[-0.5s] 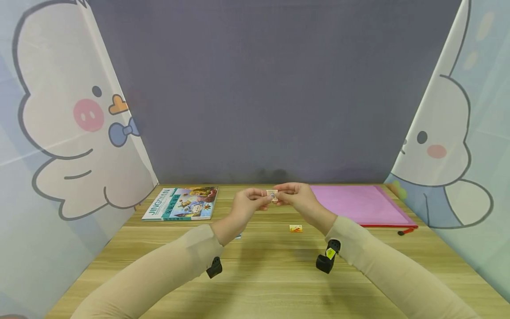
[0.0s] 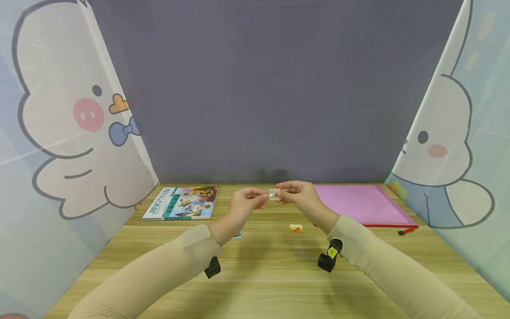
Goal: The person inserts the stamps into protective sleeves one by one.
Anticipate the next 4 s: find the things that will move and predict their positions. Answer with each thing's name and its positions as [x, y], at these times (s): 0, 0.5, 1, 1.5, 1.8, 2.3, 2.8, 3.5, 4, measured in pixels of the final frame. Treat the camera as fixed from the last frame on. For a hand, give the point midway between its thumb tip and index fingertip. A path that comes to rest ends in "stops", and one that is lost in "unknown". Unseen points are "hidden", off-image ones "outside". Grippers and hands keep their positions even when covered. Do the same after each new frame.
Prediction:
right hand: [277, 192] [277, 192] [277, 197] [278, 199] [276, 199] [277, 201] [277, 201] [276, 204] [277, 195]

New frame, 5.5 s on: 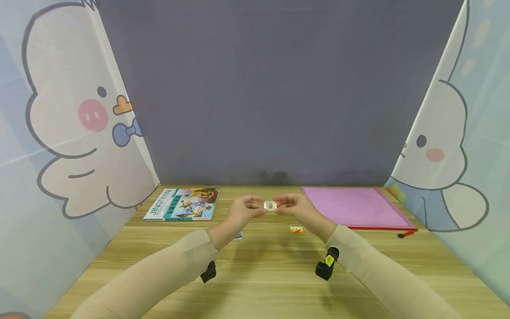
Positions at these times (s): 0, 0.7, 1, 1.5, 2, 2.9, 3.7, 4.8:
small beige stamp: [270, 206] [268, 215] [267, 219] [267, 225] [266, 231] [266, 232] [266, 232] hidden
clear protective sleeve: [270, 206] [268, 215] [267, 219] [267, 225] [266, 231] [266, 232] [266, 232] hidden
left hand: [266, 208] [262, 218] [262, 223] [261, 230] [260, 238] [261, 237] [261, 234] [292, 246]
right hand: [274, 208] [271, 218] [271, 223] [270, 231] [270, 236] [269, 237] [269, 234] [293, 221]

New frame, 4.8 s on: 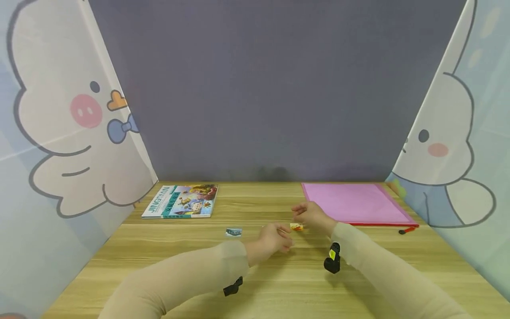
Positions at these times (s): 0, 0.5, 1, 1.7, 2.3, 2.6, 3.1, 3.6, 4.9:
yellow and orange stamp: [296, 227] [296, 227] [296, 226] [297, 225] [296, 228] [296, 217] [298, 208] [297, 200] [286, 188]
clear protective sleeve: hidden hidden hidden hidden [302, 246] [297, 240] [288, 229] [282, 212] [270, 189]
left hand: [292, 244] [301, 257] [303, 262] [303, 266] [302, 263] [300, 255] [293, 240] [288, 220] [275, 194]
right hand: [294, 219] [299, 225] [298, 228] [299, 231] [298, 233] [298, 224] [300, 211] [299, 201] [289, 189]

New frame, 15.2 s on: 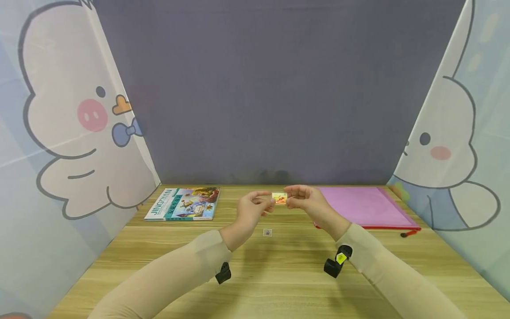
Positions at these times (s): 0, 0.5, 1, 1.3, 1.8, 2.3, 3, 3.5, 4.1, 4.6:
yellow and orange stamp: [280, 198] [283, 200] [286, 204] [288, 206] [291, 211] [293, 219] [293, 226] [294, 229] stops
clear protective sleeve: [280, 198] [283, 200] [286, 204] [288, 206] [291, 211] [293, 219] [293, 226] [294, 229] stops
left hand: [273, 197] [278, 201] [282, 206] [285, 209] [286, 214] [287, 226] [289, 231] [288, 236] stops
right hand: [285, 198] [289, 200] [292, 204] [294, 206] [297, 213] [300, 221] [300, 229] [301, 234] stops

